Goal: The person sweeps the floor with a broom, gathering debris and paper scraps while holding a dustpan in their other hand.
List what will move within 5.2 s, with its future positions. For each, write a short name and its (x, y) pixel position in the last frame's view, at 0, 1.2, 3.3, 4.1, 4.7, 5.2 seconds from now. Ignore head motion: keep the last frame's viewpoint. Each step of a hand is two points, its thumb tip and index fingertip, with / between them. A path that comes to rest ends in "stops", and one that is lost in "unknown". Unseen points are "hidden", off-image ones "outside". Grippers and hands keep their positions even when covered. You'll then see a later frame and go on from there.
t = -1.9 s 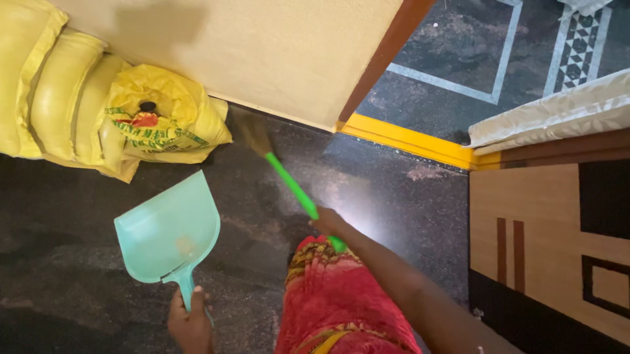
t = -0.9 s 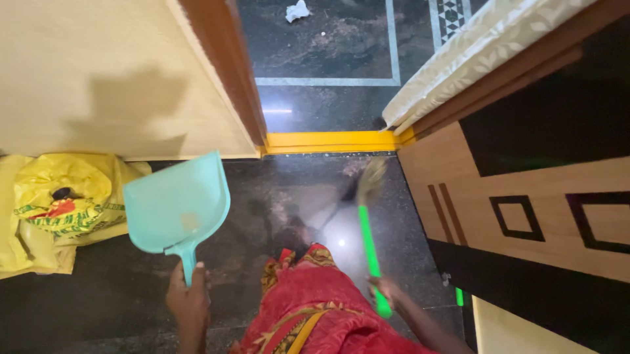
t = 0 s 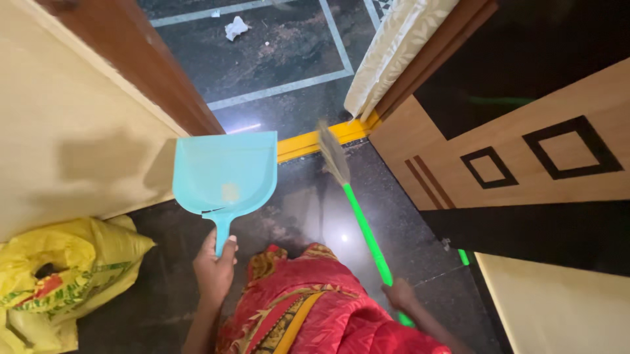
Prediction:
light blue plastic dustpan: (225, 178) (213, 184) (239, 174) (276, 161) (283, 122) (264, 78)
broom with green handle: (361, 218) (278, 231) (416, 265) (387, 219) (360, 207) (358, 151)
left hand: (232, 237)/(227, 224) (192, 239)/(193, 226) (229, 230)/(225, 223) (267, 214)/(262, 207) (274, 176)/(272, 167) (260, 125)/(259, 124)
right hand: (380, 280)/(389, 288) (276, 301)/(277, 300) (388, 286)/(390, 293) (391, 267)/(396, 258) (376, 260)/(377, 262) (355, 187)/(359, 189)

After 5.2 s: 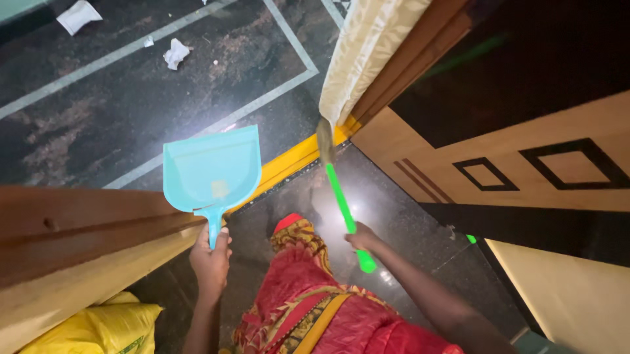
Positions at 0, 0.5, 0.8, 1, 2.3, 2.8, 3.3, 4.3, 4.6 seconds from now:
light blue plastic dustpan: (213, 172) (174, 134) (155, 138) (144, 137) (261, 167) (151, 98) (123, 98) (143, 106) (143, 109)
broom with green handle: (340, 195) (315, 170) (315, 152) (317, 111) (276, 105) (273, 100) (291, 76) (278, 132) (273, 135)
left hand: (224, 230)/(223, 224) (193, 192)/(190, 184) (188, 190)/(181, 185) (187, 185)/(182, 183) (286, 208)/(274, 207) (195, 156)/(183, 152) (174, 149)/(166, 148) (191, 153)/(183, 153) (193, 154)/(185, 153)
right hand: (346, 238)/(350, 236) (341, 217)/(342, 211) (371, 165)/(371, 160) (383, 86)/(376, 82) (340, 88)/(322, 76) (323, 92)/(316, 87) (339, 69)/(337, 63) (322, 117)/(315, 114) (338, 127)/(327, 119)

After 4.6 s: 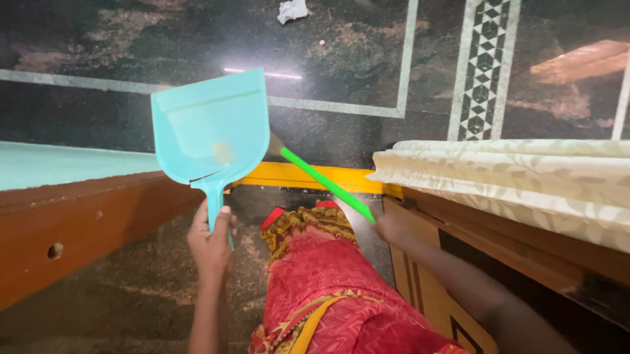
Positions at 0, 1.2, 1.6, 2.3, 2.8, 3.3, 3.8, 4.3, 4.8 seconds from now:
light blue plastic dustpan: (212, 131) (220, 84) (237, 72) outside outside outside (473, 145) (456, 172) (464, 186)
broom with green handle: (317, 176) (289, 186) (324, 166) (377, 109) (394, 107) (362, 158) (357, 161) (347, 139) (394, 139)
cream leaf-patterned curtain: (517, 183) (517, 183) (517, 183) (517, 183) (517, 183) (517, 183) (570, 258) (555, 263) (549, 271)
left hand: (226, 207)/(221, 194) (203, 167)/(205, 152) (218, 147)/(221, 137) outside outside (420, 11)/(421, 11) (423, 140)/(429, 135) (405, 162)/(415, 158) (410, 169)/(426, 164)
right hand: (377, 216)/(374, 199) (315, 250)/(318, 237) (334, 238)/(342, 226) (380, 158)/(385, 164) (368, 170)/(369, 172) (304, 191)/(305, 201) (302, 189)/(301, 198) (295, 176)/(294, 184) (345, 155)/(348, 151)

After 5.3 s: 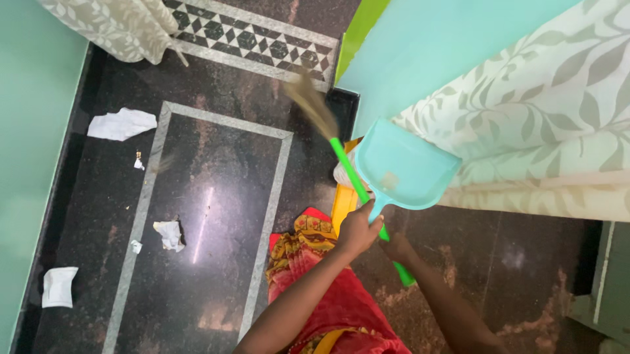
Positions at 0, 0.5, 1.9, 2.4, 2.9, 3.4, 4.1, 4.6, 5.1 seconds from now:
light blue plastic dustpan: (405, 168) (384, 159) (221, 234) (184, 247) (148, 241) (142, 183) (137, 163) (112, 131) (107, 62)
broom with green handle: (349, 170) (292, 276) (336, 162) (251, 254) (337, 125) (244, 207) (319, 62) (258, 134) (325, 0)
cream leaf-patterned curtain: (527, 133) (484, 125) (464, 94) stops
small crumpled paper scrap: (169, 235) (169, 235) (169, 235) (115, 279) (122, 289) stops
left hand: (383, 218)/(375, 200) (371, 213)/(366, 201) (235, 295)/(231, 282) (209, 304)/(213, 301) (184, 291)/(183, 283) (185, 233)/(192, 232) (184, 207)/(193, 211) (166, 175)/(160, 177) (142, 115)/(133, 117)
right hand: (374, 238)/(378, 222) (358, 300)/(355, 290) (346, 218)/(353, 208) (335, 258)/(338, 254) (339, 171)/(348, 172) (326, 191)/(324, 182) (334, 112)/(344, 103) (344, 139)/(341, 131) (320, 41)/(328, 52)

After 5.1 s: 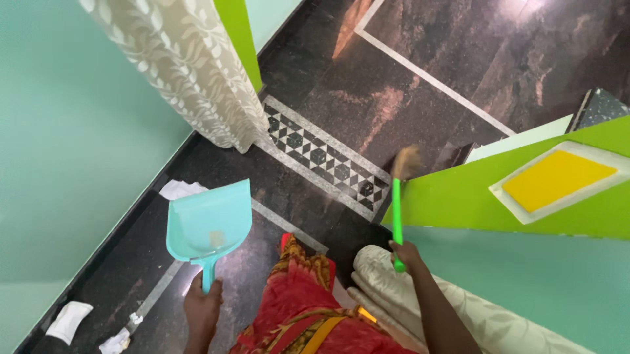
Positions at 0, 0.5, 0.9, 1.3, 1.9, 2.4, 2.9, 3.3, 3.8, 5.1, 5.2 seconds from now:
light blue plastic dustpan: (210, 224) (228, 193) (239, 179) (232, 188) (275, 146) (268, 160) (258, 188) (250, 205) (234, 231) (113, 130) (106, 117)
broom with green handle: (397, 208) (272, 241) (403, 197) (376, 135) (374, 152) (425, 86) (335, 73) (350, 87) (290, 187) (298, 187) (301, 185)
long wrinkled white paper: (181, 190) (162, 201) (119, 266) stops
left hand: (218, 281)/(210, 273) (224, 248)/(217, 238) (232, 234)/(226, 224) (240, 238)/(230, 229) (280, 195)/(271, 188) (280, 201)/(269, 192) (280, 227)/(268, 220) (278, 247)/(269, 247) (264, 278)/(256, 277) (155, 162)/(160, 170) (150, 142)/(153, 150)
right hand: (382, 240)/(386, 249) (344, 273)/(343, 259) (409, 251)/(420, 245) (376, 179)/(385, 176) (418, 206)/(421, 200) (409, 115)/(413, 121) (385, 101)/(378, 95) (408, 113)/(398, 102) (357, 211)/(347, 199) (371, 212)/(360, 203) (371, 209)/(361, 200)

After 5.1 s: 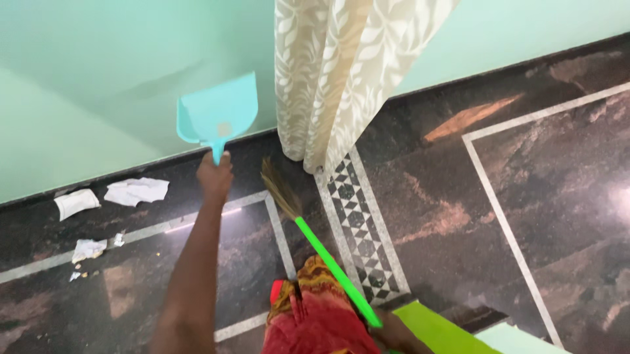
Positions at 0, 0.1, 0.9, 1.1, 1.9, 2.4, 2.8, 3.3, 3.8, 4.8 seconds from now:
light blue plastic dustpan: (218, 111) (221, 97) (365, 132) (386, 144) (279, 171) (130, 329) (104, 349) outside outside outside
broom with green handle: (322, 252) (325, 252) (323, 224) (303, 208) (239, 219) (269, 204) (162, 242) (252, 276) (239, 249) (244, 248)
cream leaf-patterned curtain: (345, 69) (345, 69) (402, 75) (437, 92) (404, 97) (315, 105) stops
long wrinkled white paper: (137, 191) (137, 191) (137, 191) (137, 191) (137, 191) (137, 191) (69, 213) (56, 223) stops
left hand: (227, 156)/(226, 164) (237, 136)/(234, 143) (362, 196)/(353, 177) (366, 207)/(361, 185) (270, 239)/(261, 222) outside outside outside outside outside
right hand: (369, 330)/(365, 311) (371, 327)/(367, 309) (358, 301)/(355, 287) (328, 258)/(330, 256) (278, 262)/(282, 254) (282, 250)/(285, 246) (215, 286)/(216, 276) (280, 329)/(281, 324) (299, 294)/(295, 281) (285, 277)/(287, 274)

